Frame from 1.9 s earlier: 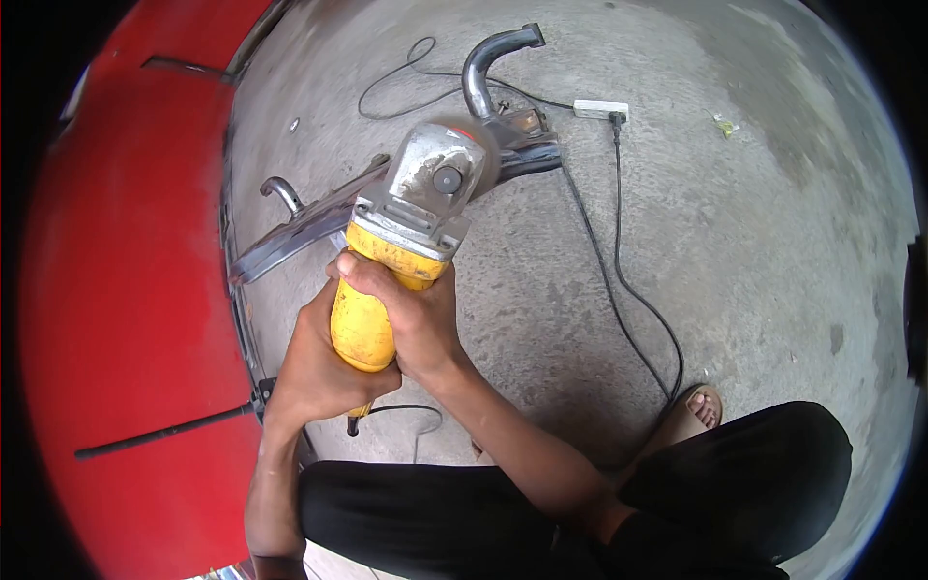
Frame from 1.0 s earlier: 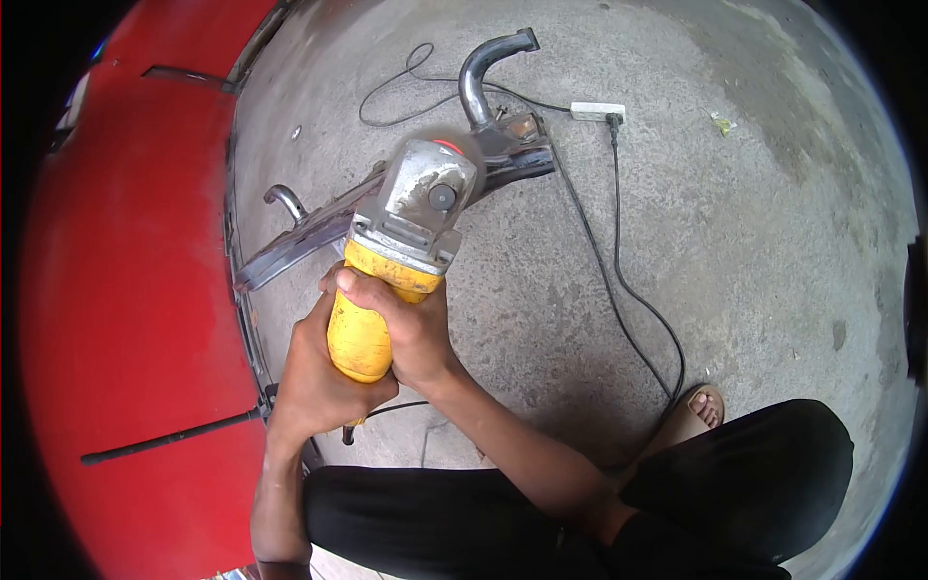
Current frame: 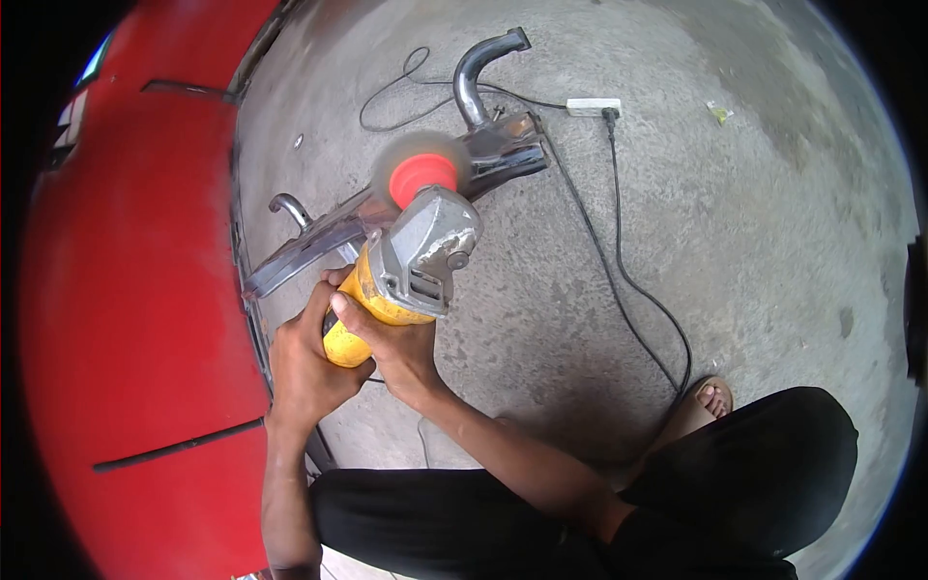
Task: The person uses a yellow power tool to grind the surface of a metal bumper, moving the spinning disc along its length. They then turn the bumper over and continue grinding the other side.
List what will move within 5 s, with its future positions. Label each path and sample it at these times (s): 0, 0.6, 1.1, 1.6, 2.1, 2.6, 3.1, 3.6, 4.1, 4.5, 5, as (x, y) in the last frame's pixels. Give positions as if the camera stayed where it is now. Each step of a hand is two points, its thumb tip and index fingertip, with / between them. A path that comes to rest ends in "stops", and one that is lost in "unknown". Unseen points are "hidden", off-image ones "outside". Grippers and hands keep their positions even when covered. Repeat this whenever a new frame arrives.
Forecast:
yellow angle grinder: (402, 268) (410, 265) (422, 261) (428, 256) (429, 256) (410, 267) (377, 283) (401, 271) (420, 258) (433, 246) (440, 240)
left hand: (370, 346)/(350, 274) (363, 332)/(350, 273) (373, 322)/(360, 264) (382, 314)/(367, 260) (382, 314)/(368, 255) (368, 324)/(354, 267) (357, 351)/(332, 288) (368, 341)/(352, 272) (387, 330)/(367, 255) (400, 326)/(377, 244) (408, 323)/(389, 242)
right hand: (332, 302)/(350, 261) (343, 307)/(357, 258) (353, 303)/(360, 256) (356, 300)/(368, 247) (358, 298)/(370, 246) (343, 308)/(352, 261) (321, 322)/(331, 280) (339, 312)/(345, 275) (352, 301)/(362, 256) (360, 289)/(374, 246) (365, 283)/(387, 234)

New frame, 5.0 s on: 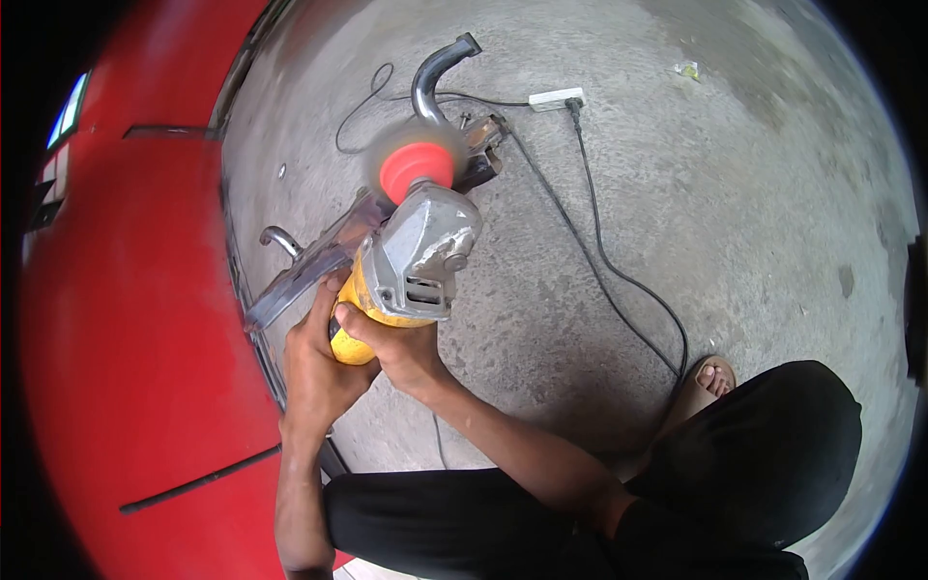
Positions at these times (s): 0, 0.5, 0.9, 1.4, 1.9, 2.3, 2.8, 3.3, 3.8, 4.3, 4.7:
yellow angle grinder: (402, 264) (407, 266) (409, 264) (411, 263) (414, 267) (416, 261) (435, 255) (382, 276) (389, 273) (402, 272) (369, 275)
left hand: (385, 345)/(354, 273) (386, 342)/(359, 270) (388, 341)/(361, 267) (389, 340)/(361, 267) (390, 341)/(361, 269) (392, 341)/(364, 267) (402, 333)/(379, 259) (378, 357)/(353, 291) (384, 357)/(356, 284) (382, 348)/(357, 280) (376, 363)/(350, 297)
right hand: (336, 314)/(351, 265) (338, 313)/(356, 263) (339, 317)/(355, 266) (339, 314)/(360, 260) (341, 315)/(362, 257) (344, 311)/(363, 260) (360, 301)/(374, 256) (322, 320)/(335, 291) (324, 317)/(338, 283) (332, 317)/(342, 284) (322, 305)/(336, 281)

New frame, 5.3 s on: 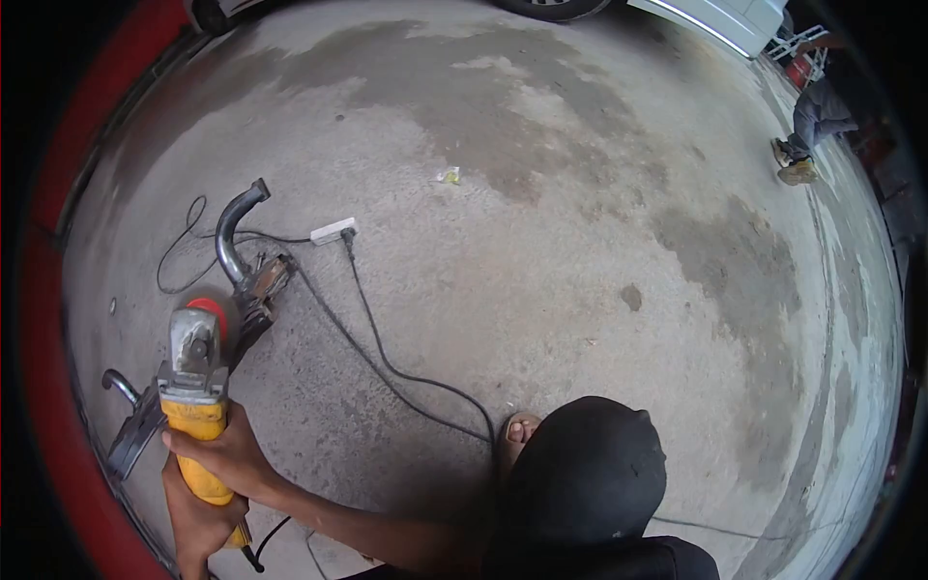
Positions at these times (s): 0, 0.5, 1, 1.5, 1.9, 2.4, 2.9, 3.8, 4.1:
yellow angle grinder: (194, 399) (196, 392) (196, 390) (185, 394) (187, 396) (192, 393) (193, 391) (223, 462) (238, 463)
left hand: (242, 493)/(207, 436) (247, 503)/(222, 455) (248, 502)/(218, 449) (244, 506)/(213, 455) (246, 508)/(215, 458) (249, 507)/(220, 459) (252, 507)/(219, 454) (280, 522)/(245, 490) (296, 522)/(262, 487)
right hand: (167, 435)/(168, 411) (166, 433)/(167, 411) (162, 419)/(166, 401) (159, 423)/(159, 406) (159, 425)/(159, 404) (162, 420)/(162, 405) (163, 418)/(164, 403) (210, 497)/(210, 480) (222, 495)/(222, 480)

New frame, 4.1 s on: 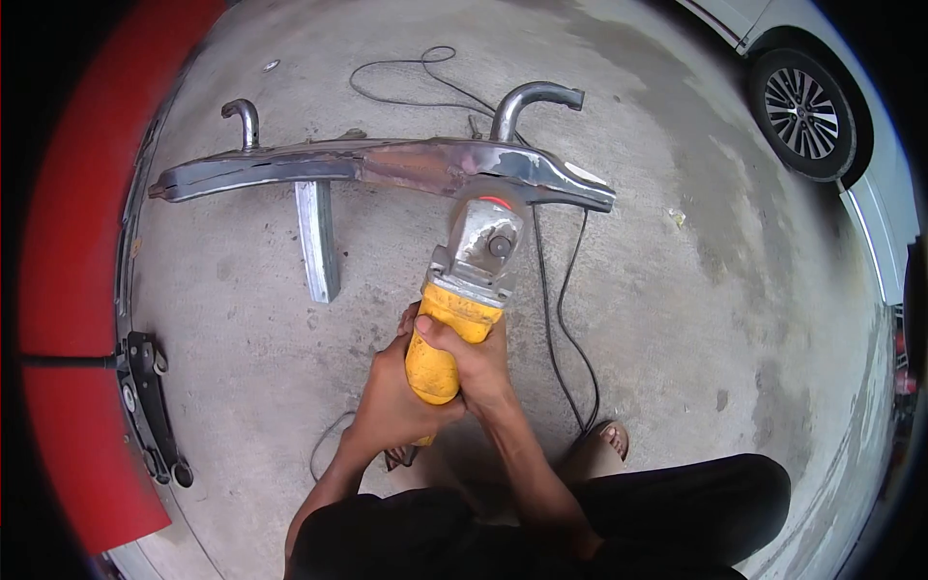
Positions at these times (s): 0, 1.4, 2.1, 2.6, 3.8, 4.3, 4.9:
yellow angle grinder: (461, 302) (410, 286) (353, 268) (435, 304) (471, 302) stops
left hand: (463, 401)/(447, 341) (433, 382)/(417, 325) (385, 346)/(370, 308) (434, 380)/(421, 322) (483, 399)/(457, 345) (490, 401)/(464, 341) (494, 399)/(470, 349)
right hand: (416, 322)/(421, 303) (368, 314)/(377, 294) (321, 289)/(331, 279) (385, 326)/(400, 296) (428, 335)/(427, 313) (431, 336)/(436, 309) (432, 334)/(438, 304)

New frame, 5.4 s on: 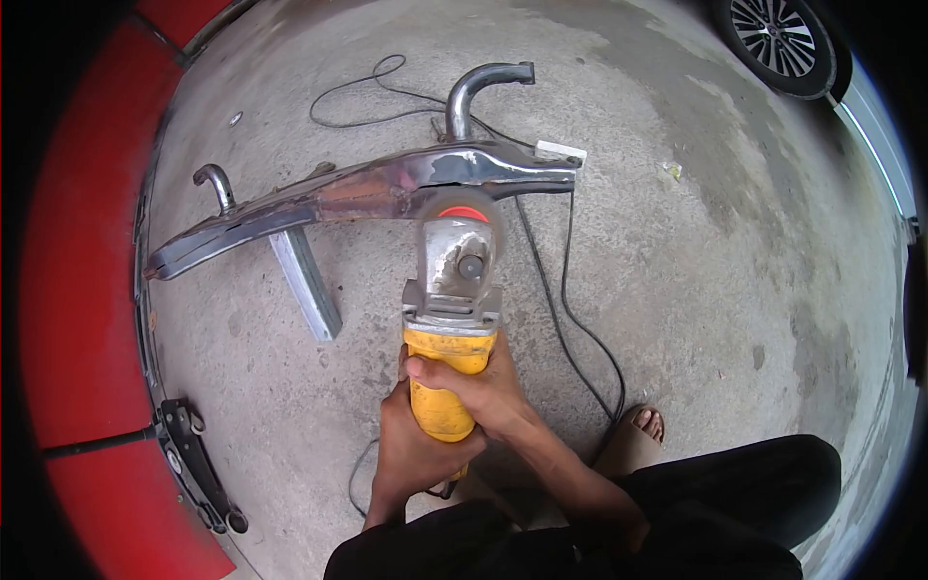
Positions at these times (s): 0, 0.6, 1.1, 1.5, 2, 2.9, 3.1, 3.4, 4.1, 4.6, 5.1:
yellow angle grinder: (451, 323) (467, 323) (432, 325) (442, 322) (449, 325) (443, 328) (436, 329) (431, 331) (447, 336) (458, 339) (490, 331)
right hand: (403, 371)/(409, 336) (417, 368)/(421, 333) (385, 368)/(391, 338) (390, 365)/(397, 336) (399, 368)/(404, 333) (393, 372)/(396, 333) (388, 374)/(391, 339) (386, 376)/(388, 342) (409, 391)/(402, 355) (431, 393)/(411, 352) (470, 389)/(439, 337)

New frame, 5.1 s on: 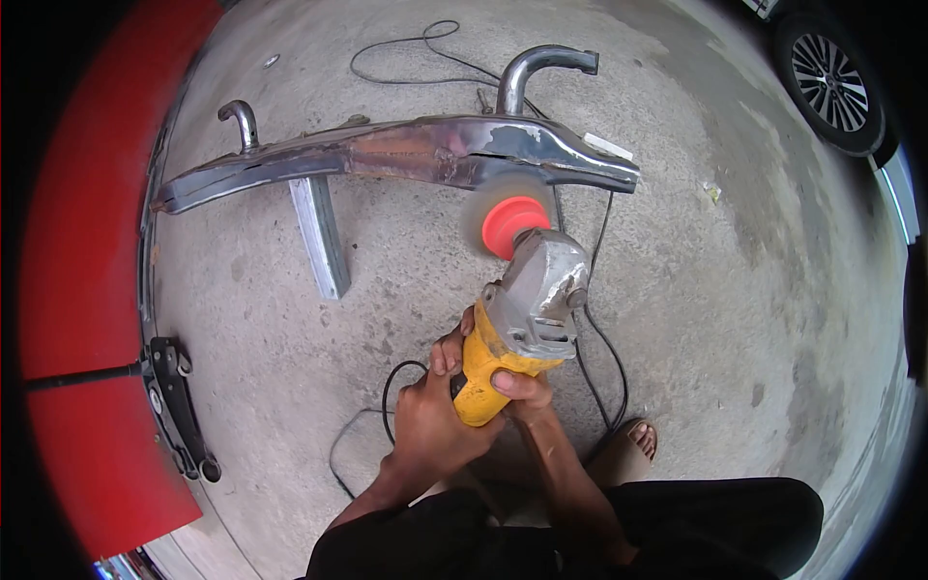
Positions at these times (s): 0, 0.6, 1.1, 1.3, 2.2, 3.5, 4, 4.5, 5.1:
yellow angle grinder: (519, 322) (533, 323) (499, 317) (457, 313) (445, 297) (528, 311) (559, 314) (586, 319) (595, 319)
left hand: (495, 409)/(457, 349) (505, 407)/(467, 348) (497, 417)/(463, 354) (479, 419)/(447, 359) (467, 427)/(446, 361) (530, 426)/(508, 369) (560, 428)/(535, 379) (572, 431)/(550, 375) (576, 429)/(550, 370)
right hand: (494, 383)/(465, 320) (506, 381)/(477, 316) (450, 369)/(448, 317) (398, 356)/(405, 325) (383, 338)/(395, 306) (475, 357)/(474, 329) (512, 364)/(513, 320) (541, 365)/(541, 336) (549, 364)/(551, 331)

